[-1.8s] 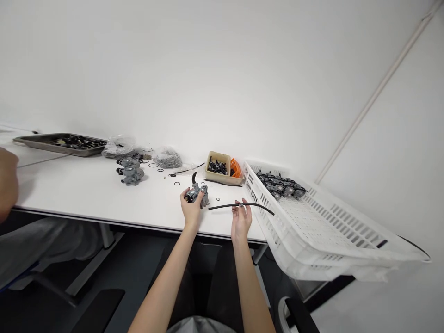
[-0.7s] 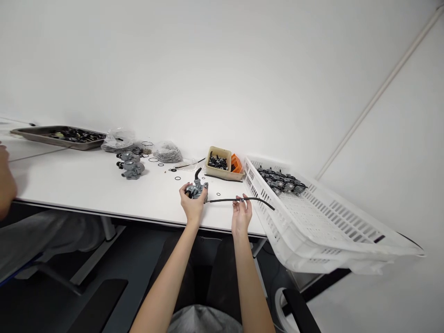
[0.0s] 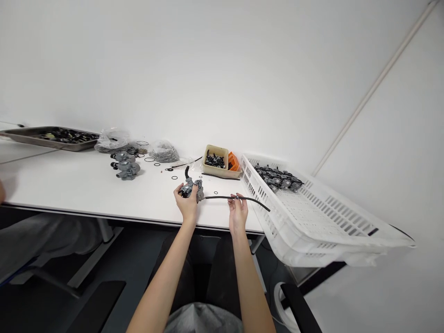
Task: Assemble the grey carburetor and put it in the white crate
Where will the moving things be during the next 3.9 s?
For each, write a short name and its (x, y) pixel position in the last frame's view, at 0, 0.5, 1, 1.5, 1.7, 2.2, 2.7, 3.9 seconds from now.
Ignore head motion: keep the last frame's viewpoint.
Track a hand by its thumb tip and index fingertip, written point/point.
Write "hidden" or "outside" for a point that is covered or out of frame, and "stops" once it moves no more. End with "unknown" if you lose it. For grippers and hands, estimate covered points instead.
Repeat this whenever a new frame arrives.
grey carburetor: (191, 190) (191, 190) (191, 190) (194, 191) (195, 190) (197, 190) (199, 192) (202, 193)
black rubber hose: (239, 198) (237, 198) (235, 198) (236, 198) (237, 198) (237, 199) (239, 203) (244, 205)
left hand: (194, 185)/(183, 184) (191, 185)/(182, 185) (191, 184)/(182, 185) (198, 186)/(187, 184) (200, 186)/(188, 184) (203, 186)/(191, 183) (204, 187)/(194, 183) (205, 187)/(198, 183)
right hand: (237, 197)/(237, 196) (235, 197)/(249, 193) (235, 197)/(250, 194) (236, 197)/(237, 193) (233, 197)/(233, 197) (231, 197)/(231, 198) (220, 199)/(218, 207) (217, 199)/(215, 201)

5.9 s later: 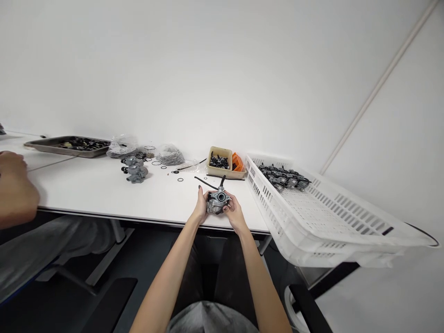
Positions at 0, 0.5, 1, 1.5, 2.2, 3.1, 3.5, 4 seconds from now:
grey carburetor: (217, 200) (217, 203) (219, 205) (216, 199) (209, 195) (211, 196) stops
black rubber hose: (211, 186) (211, 188) (210, 194) (212, 195) (220, 202) stops
left hand: (202, 184)/(217, 191) (211, 188)/(219, 193) (213, 188)/(222, 194) (212, 188)/(216, 187) (214, 190)/(200, 179) (214, 192)/(204, 183) stops
right hand: (223, 205)/(223, 192) (219, 211)/(224, 194) (219, 216)/(227, 188) (224, 201)/(229, 187) (235, 195)/(227, 193) (225, 206)/(222, 204) (223, 205)/(222, 204) (221, 205)/(221, 203)

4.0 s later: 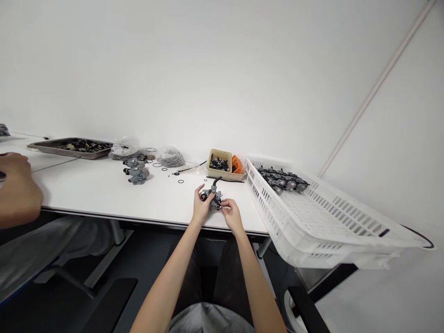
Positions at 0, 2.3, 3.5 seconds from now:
black rubber hose: (219, 205) (212, 215) hidden
left hand: (214, 192)/(205, 185) (210, 190)/(218, 197) unknown
right hand: (221, 206)/(221, 205) (222, 184)/(218, 181) (213, 208)/(225, 192)

